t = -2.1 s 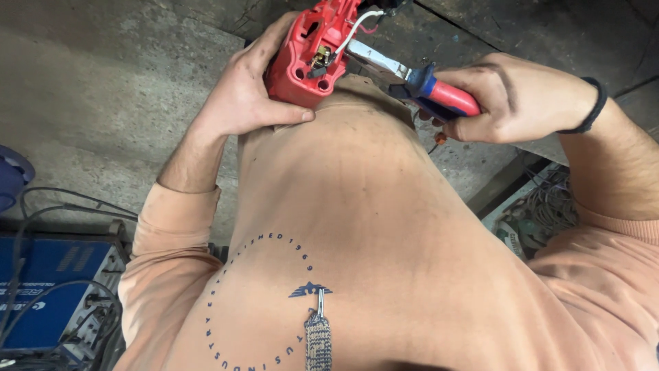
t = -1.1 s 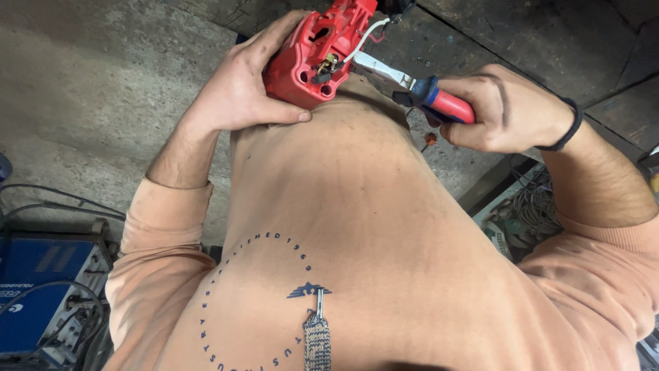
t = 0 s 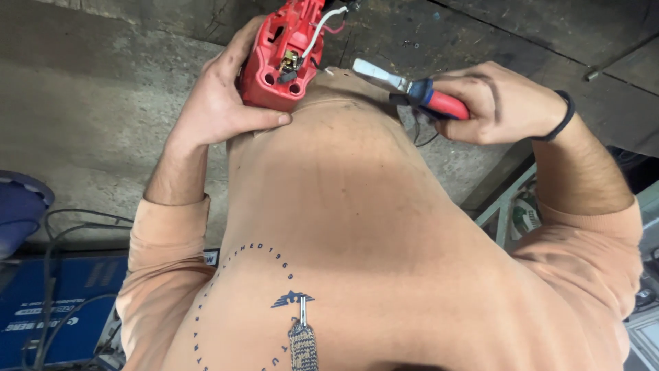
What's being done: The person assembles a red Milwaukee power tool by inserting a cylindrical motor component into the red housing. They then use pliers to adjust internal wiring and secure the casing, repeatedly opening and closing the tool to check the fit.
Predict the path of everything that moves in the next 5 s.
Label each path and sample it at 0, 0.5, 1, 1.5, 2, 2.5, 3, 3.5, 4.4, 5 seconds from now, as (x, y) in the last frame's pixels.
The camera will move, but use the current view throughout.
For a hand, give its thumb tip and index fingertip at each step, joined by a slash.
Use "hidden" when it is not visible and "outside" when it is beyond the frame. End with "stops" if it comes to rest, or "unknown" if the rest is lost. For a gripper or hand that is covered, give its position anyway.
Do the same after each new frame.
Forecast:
red Milwaukee tool housing: (282, 58) (272, 47) (312, 48) (302, 48) (285, 38) (270, 31) (289, 41) (326, 49) (339, 47) (331, 37)
red and blue pliers: (414, 92) (412, 21) (403, 40) stops
grey motor stator with copper coils: hidden hidden hidden hidden hidden (308, 75) (345, 74) hidden hidden hidden
left hand: (290, 123)/(271, 16) (288, 111)/(250, 10) (316, 104)/(278, 1) (314, 101)/(279, 0) (300, 82)/(275, 7) (263, 49)/(259, 3) (301, 81)/(293, 20) (347, 117)/outside (345, 120)/outside (336, 107)/outside
right hand: (448, 126)/(431, 109) (428, 51)/(438, 16) (347, 63)/(366, 43) (367, 44)/(363, 34) (326, 94)/(299, 36) (301, 76)/(313, 43) (325, 39)/(343, 33) (311, 47)/(311, 11) (327, 79)/(330, 64) (314, 50)/(320, 42)

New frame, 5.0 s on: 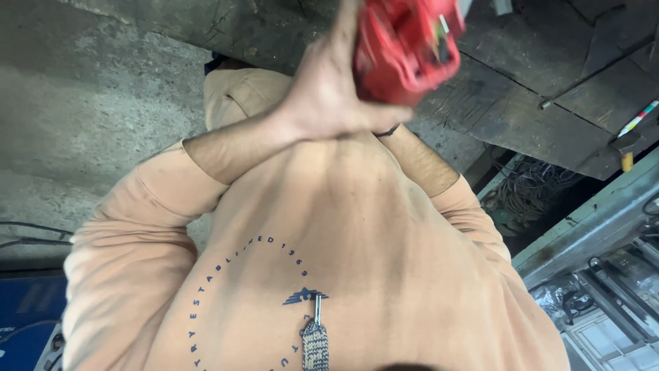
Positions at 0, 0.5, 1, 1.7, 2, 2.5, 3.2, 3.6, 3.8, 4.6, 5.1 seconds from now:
red Milwaukee tool housing: (407, 49) (260, 24) (245, 11) (276, 24) (294, 40) (319, 58) (328, 57) (341, 61) (327, 47) (319, 58) (329, 64)
grey motor stator with copper coils: hidden (314, 48) (331, 36) (347, 71) (335, 102) (348, 114) (341, 115) (337, 115) (335, 115) (329, 128) hidden
left hand: (400, 113)/outside outside outside (219, 40)/outside (248, 44)/outside (314, 80)/(314, 11) (326, 103)/(332, 27) (319, 86)/(352, 22) (301, 42)/(338, 12) (287, 30)/(327, 13) (323, 45)/(340, 16)
right hand: (364, 61)/(366, 54) (334, 77)/(369, 68) (375, 42)/(373, 42) (357, 66)/(388, 49) (346, 83)/(363, 69) (349, 83)/(365, 81) (338, 131)/(341, 73) (350, 145)/(344, 89) (339, 116)/(343, 92) (321, 104)/(379, 23) (320, 109)/(388, 24)

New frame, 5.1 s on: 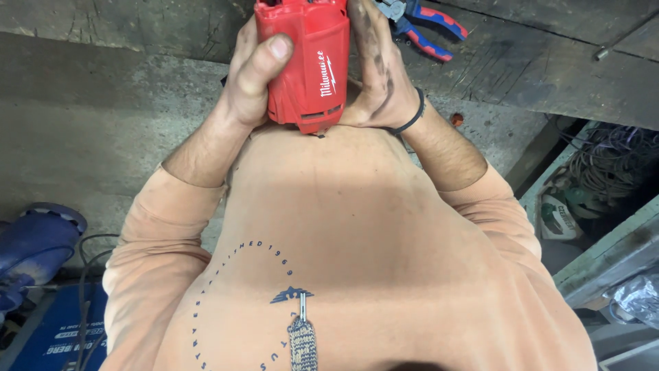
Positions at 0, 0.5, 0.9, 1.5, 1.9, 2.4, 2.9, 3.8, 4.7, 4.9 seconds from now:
red Milwaukee tool housing: (306, 62) (312, 66) (311, 59) (314, 61) (319, 63) (326, 63) (418, 57) (439, 57) (304, 69) (304, 63)
left hand: (281, 46)/(311, 11) (293, 60)/(312, 21) (281, 25)/outside (276, 26)/(305, 0) (291, 40)/(313, 5) (302, 45)/(318, 12) (321, 70)/(330, 13) (368, 104)/(372, 34) (240, 69)/(288, 16) (253, 64)/(285, 10)
right hand: (315, 107)/(356, 9) (315, 103)/(363, 18) (310, 128)/(356, 7) (299, 88)/outside (307, 76)/(365, 5) (318, 65)/(373, 9) (394, 56)/(391, 21) (452, 65)/(389, 51) (295, 145)/(341, 12) (293, 116)/(338, 6)

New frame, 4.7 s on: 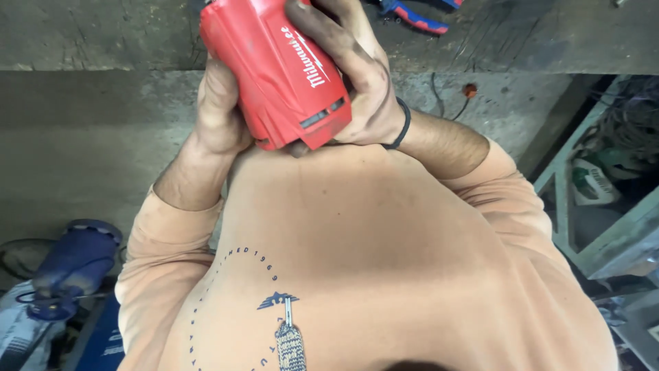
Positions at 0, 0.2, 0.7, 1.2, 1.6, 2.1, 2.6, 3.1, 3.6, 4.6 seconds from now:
red Milwaukee tool housing: (278, 70) (278, 64) (275, 65) (278, 58) (341, 62) (436, 38) (426, 44) (337, 36) (311, 21) (266, 46)
left hand: (212, 81)/(261, 18) (224, 74)/(257, 13) (247, 81)/(266, 23) (214, 58)/(274, 24) (270, 92)/outside (316, 124)/(342, 69) (320, 80)/(317, 13) (309, 68)/(312, 35) (294, 57)/outside (183, 46)/outside
right hand: (282, 148)/(300, 7) (276, 119)/(299, 1) (302, 112)/(321, 14) (303, 110)/(330, 5) (325, 97)/outside (420, 41)/(367, 8) (417, 45)/(361, 47) (351, 50)/(328, 38) (395, 20)/(359, 7) (323, 134)/(336, 73)

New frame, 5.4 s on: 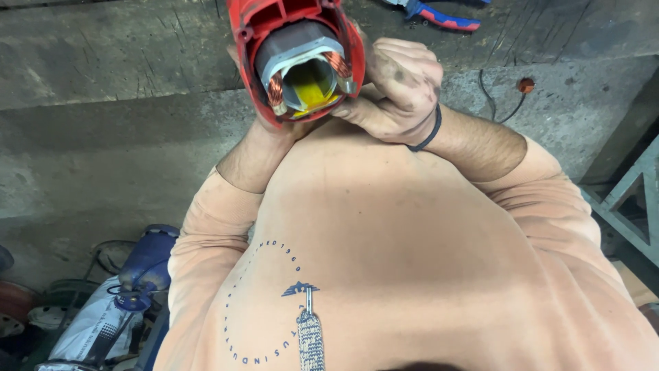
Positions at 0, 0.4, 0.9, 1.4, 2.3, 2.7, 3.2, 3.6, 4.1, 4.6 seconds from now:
red Milwaukee tool housing: (293, 46) (298, 50) (299, 45) (277, 53) (328, 64) (343, 64) (354, 65) (351, 72) (352, 76) (354, 79)
grey motor stator with copper coils: (303, 74) (303, 61) (303, 45) (283, 70) hidden hidden hidden hidden hidden hidden
left hand: (228, 50)/(302, 16) (232, 42)/(307, 11) (232, 39)/(300, 12) (243, 44)/(299, 20) (266, 39)/(335, 14) (318, 77)/(307, 14) (340, 124)/(299, 14) (338, 122)/(308, 26) (326, 121)/(312, 41) (323, 119)/(312, 42)
right hand: (327, 112)/(345, 59) (327, 103)/(341, 36) (325, 109)/(348, 15) (322, 109)/(330, 31) (350, 125)/(349, 9) (363, 114)/(383, 1) (369, 117)/(397, 3) (376, 117)/(389, 15) (376, 102)/(389, 30) (371, 113)/(392, 45)

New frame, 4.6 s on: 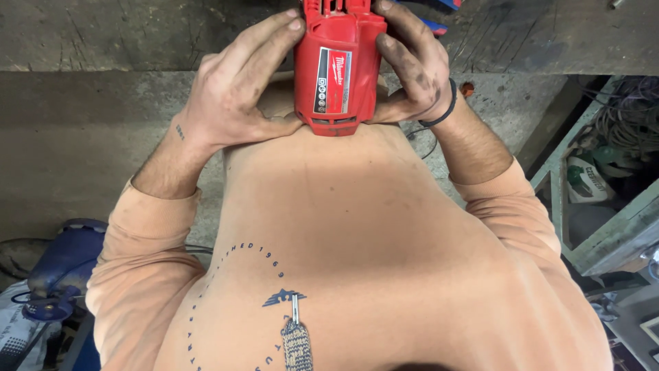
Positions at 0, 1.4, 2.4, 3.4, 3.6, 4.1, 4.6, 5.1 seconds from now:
red Milwaukee tool housing: (338, 67) (340, 57) (339, 55) (342, 52) (349, 49) (357, 45) (343, 50) (341, 47)
left hand: (300, 108)/(298, 21) (301, 101)/(299, 6) (317, 89)/(298, 7) (295, 117)/outside (331, 114)/(325, 4) (338, 93)/(323, 8) (326, 86)/(346, 31) (322, 73)/(348, 47)
right hand: (349, 104)/(383, 34) (344, 101)/(370, 34) (337, 94)/(369, 26) (334, 97)/(384, 46) (339, 99)/(393, 56) (346, 79)/(402, 53) (355, 82)/(378, 38) (365, 82)/(382, 43)

